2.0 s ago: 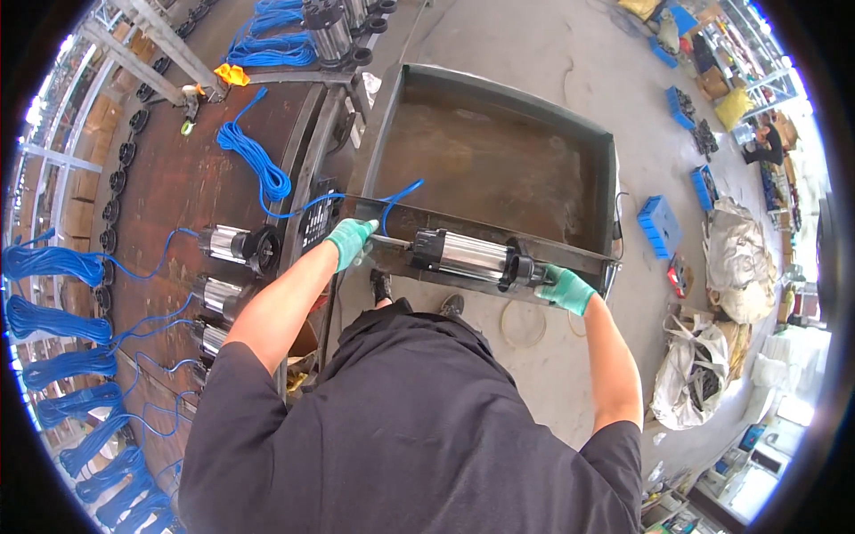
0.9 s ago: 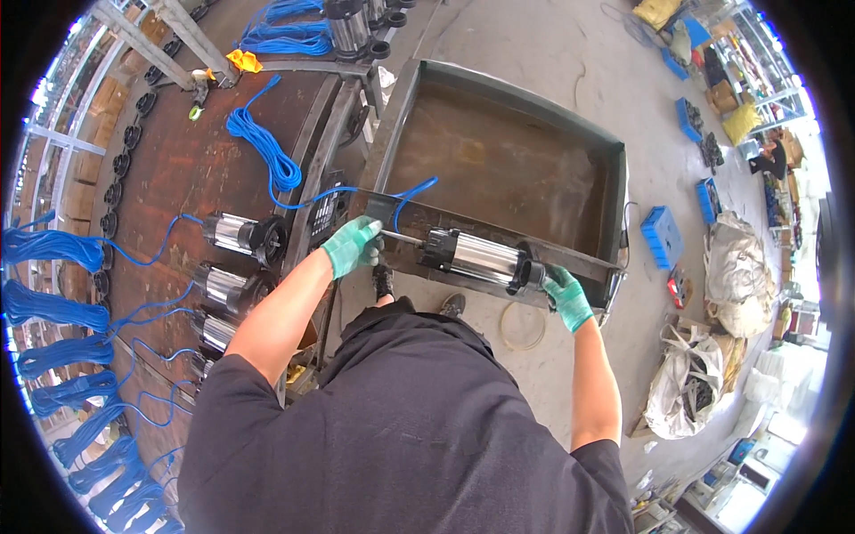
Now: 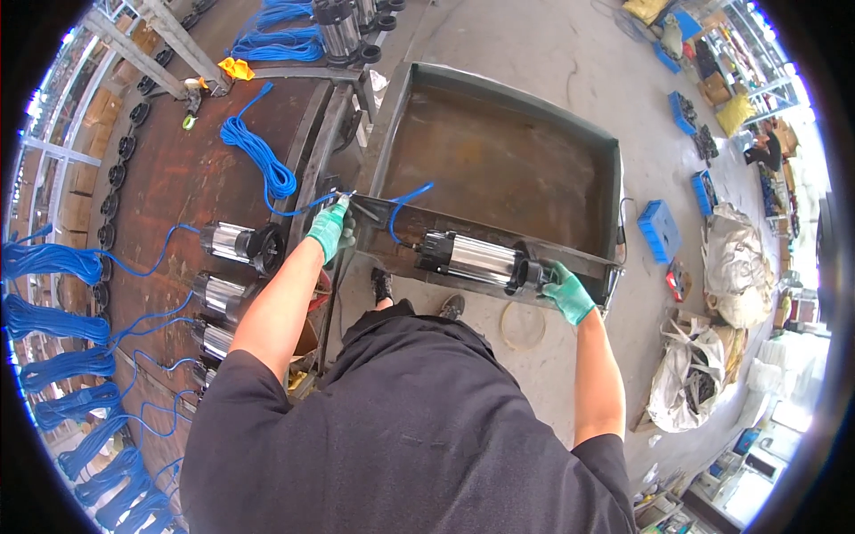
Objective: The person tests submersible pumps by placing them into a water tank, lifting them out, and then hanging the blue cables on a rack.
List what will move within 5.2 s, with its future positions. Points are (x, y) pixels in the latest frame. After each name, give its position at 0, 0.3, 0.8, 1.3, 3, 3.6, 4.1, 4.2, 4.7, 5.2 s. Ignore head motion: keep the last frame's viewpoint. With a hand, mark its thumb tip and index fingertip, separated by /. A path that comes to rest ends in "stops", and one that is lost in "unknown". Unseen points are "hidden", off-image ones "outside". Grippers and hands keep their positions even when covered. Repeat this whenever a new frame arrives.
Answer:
steel and black submersible pump: (474, 259) (474, 259) (474, 259) (517, 263) (487, 257) (539, 271) (468, 252) stops
coiled blue cable: (259, 156) (259, 156) (259, 156) (271, 159) (267, 156) (277, 156) (262, 154) (261, 155) (268, 149) (190, 139)
metal T-handle socket wrench: (350, 200) (376, 191) (390, 226) (435, 239) (354, 224) (452, 249) hidden hidden hidden hidden
metal T-handle socket wrench: (544, 276) (540, 286) (606, 284) (611, 287) (611, 287) (611, 287) hidden hidden hidden hidden
left hand: (345, 194)/(348, 211) (387, 194)/(381, 183) (399, 218)/(397, 232) (390, 188)/(423, 200) (339, 188)/(360, 193) (453, 205)/(469, 218) (338, 222)/(340, 223) (340, 221)/(334, 226) (299, 168)/(287, 177) (199, 172)/(189, 171)
right hand: (544, 281)/(538, 265) (549, 291)/(549, 286) (596, 295)/(596, 297) (564, 273)/(559, 277) (540, 268)/(547, 258) (547, 282)/(553, 266) (519, 253)/(517, 249) (519, 258)/(515, 254) stops

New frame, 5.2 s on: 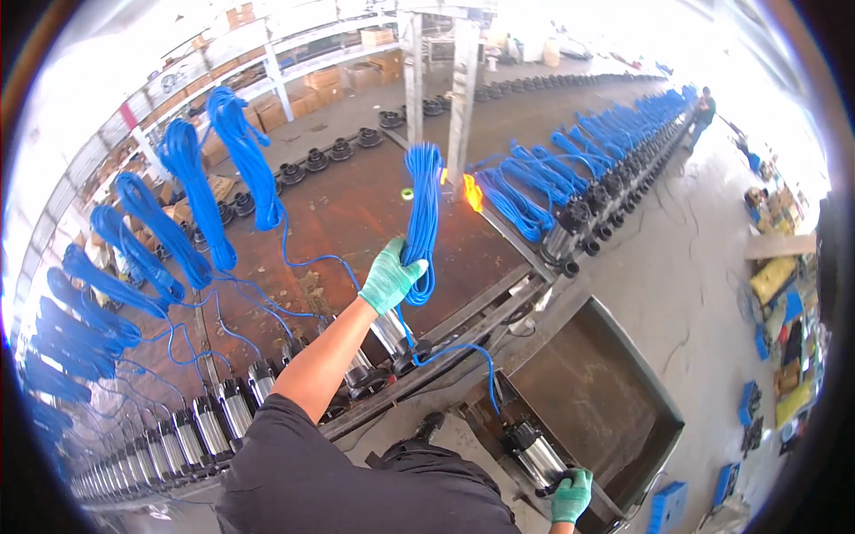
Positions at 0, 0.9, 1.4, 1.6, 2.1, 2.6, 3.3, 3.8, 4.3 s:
steel and black submersible pump: (537, 458) (539, 454) (539, 455) (541, 460) (541, 453) (441, 296) (429, 294) stops
coiled blue cable: (422, 220) (332, 137) (329, 146) (326, 135) (349, 192) (297, 191) (316, 143) stops
metal T-handle socket wrench: hidden hidden hidden hidden (328, 300) (385, 326) (467, 358) hidden hidden
left hand: (424, 261)/(415, 249) (352, 194)/(334, 171) (352, 205)/(335, 189) (350, 204)/(327, 190) (310, 263)/(320, 229) (254, 262)/(265, 245) (481, 356)/(478, 348) (538, 379)/(519, 380) (543, 366)/(522, 366)
right hand: (570, 482)/(569, 476) (571, 473)/(571, 468) (571, 474)/(572, 469) (574, 481)/(580, 471) (572, 490)/(580, 464) (475, 323)/(473, 322) (569, 418)/(569, 421) (611, 477)/(605, 483) (620, 464)/(614, 469)

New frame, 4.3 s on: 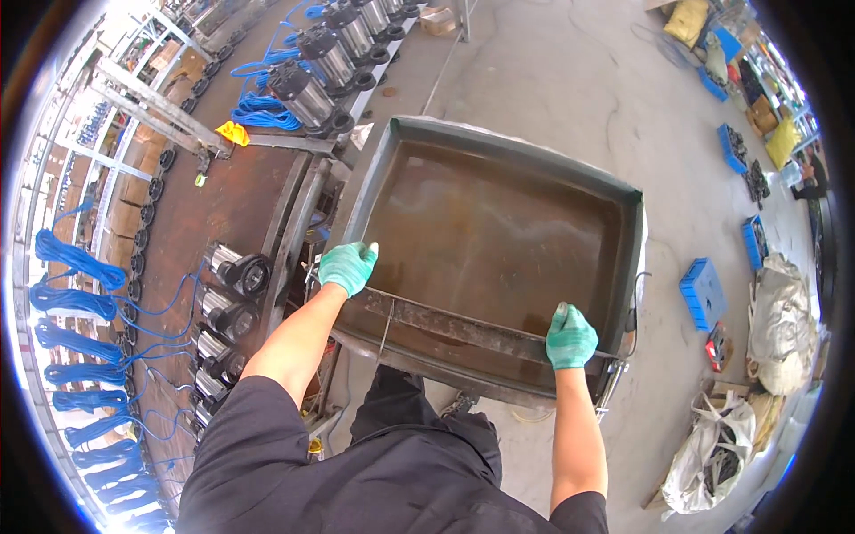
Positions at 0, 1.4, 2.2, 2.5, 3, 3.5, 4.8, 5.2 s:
metal water tank cart: (492, 254) (510, 127) (523, 103) (522, 107) (523, 102) (524, 115) (531, 108) (531, 108)
steel and black submersible pump: (302, 96) (302, 96) (302, 96) (302, 96) (302, 96) (302, 96) (497, 113) (495, 118)
left hand: (376, 244)/(362, 256) (434, 92)/(422, 101) (451, 78)/(442, 91) (447, 84)/(438, 95) (452, 80)/(443, 92) (336, 73)/(330, 79) (439, 106)/(443, 120) (437, 123)/(433, 143)
right hand: (563, 305)/(564, 313) (602, 132)/(607, 146) (608, 121)/(611, 135) (601, 125)/(604, 141) (602, 127)/(606, 145) (605, 125)/(606, 130) (562, 134)/(562, 128) (542, 114)/(549, 114)

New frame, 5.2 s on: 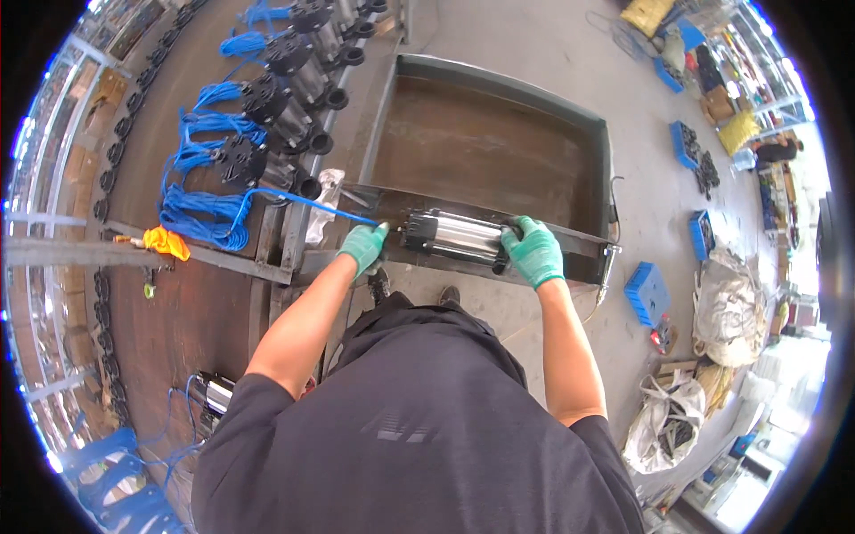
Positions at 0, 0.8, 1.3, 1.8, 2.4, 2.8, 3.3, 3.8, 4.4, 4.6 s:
steel and black submersible pump: (457, 236) (433, 227) (434, 226) (432, 225) (434, 227) (435, 227) stops
metal T-handle socket wrench: hidden (595, 259) (543, 264) (508, 250) (512, 251) (510, 249) (504, 247) (515, 252) (509, 250) (505, 248)
left hand: (388, 223)/(385, 243) (410, 241)/(388, 219) (412, 242)/(386, 216) (410, 241)/(386, 218) (411, 244)/(385, 219) (412, 242)/(387, 218) (410, 245)/(378, 219) (421, 246)/(388, 219) (423, 246)/(395, 222) (415, 245)/(390, 222)
right hand: (508, 230)/(514, 221) (587, 276)/(598, 275) (559, 272)/(555, 264) (518, 247)/(513, 245) (525, 244)/(513, 251) (526, 235)/(512, 245) (513, 229)/(508, 255) (526, 242)/(519, 255) (517, 248)/(515, 241) (513, 235)/(503, 246)

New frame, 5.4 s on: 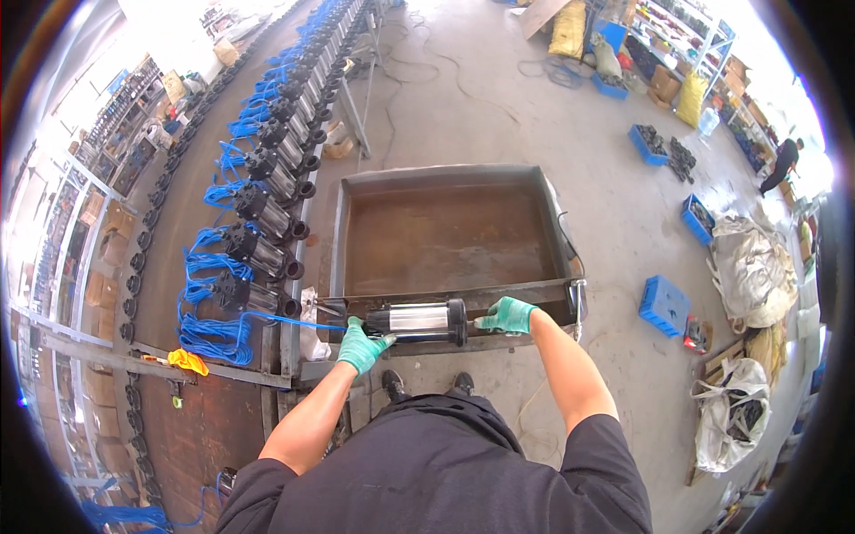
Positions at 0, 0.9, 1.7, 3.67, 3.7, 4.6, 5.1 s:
metal T-handle socket wrench: (327, 308) (327, 308) (327, 308) (329, 306) (328, 306) (334, 319) (347, 320)
metal air nozzle with thin hose: (578, 304) (576, 317) (517, 350) hidden hidden hidden hidden
left hand: (393, 338)/(368, 324) (385, 331)/(364, 317) (387, 330)/(362, 319) (319, 307)/(311, 295) (319, 305)/(309, 293) (328, 310)/(334, 314) (341, 309)/(349, 317)
right hand: (477, 324)/(494, 330) (576, 283)/(584, 288) (509, 309)/(500, 313) (455, 278)/(461, 271) (447, 283)/(453, 277) (460, 279)/(470, 279) unknown

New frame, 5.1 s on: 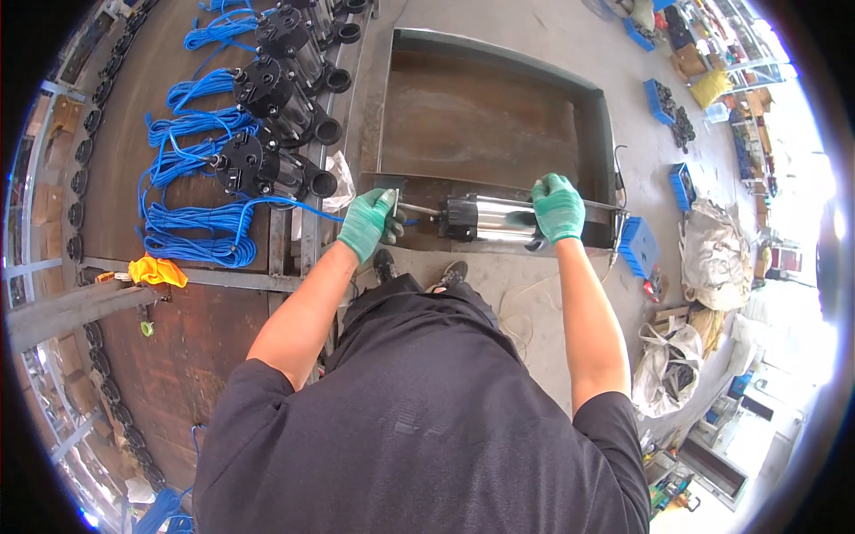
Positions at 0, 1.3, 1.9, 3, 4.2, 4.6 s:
left hand: (393, 190)/(400, 202) (413, 215)/(415, 204) (402, 218)/(398, 212) (398, 214)/(407, 192) (401, 213)/(398, 198) (390, 209)/(397, 197)

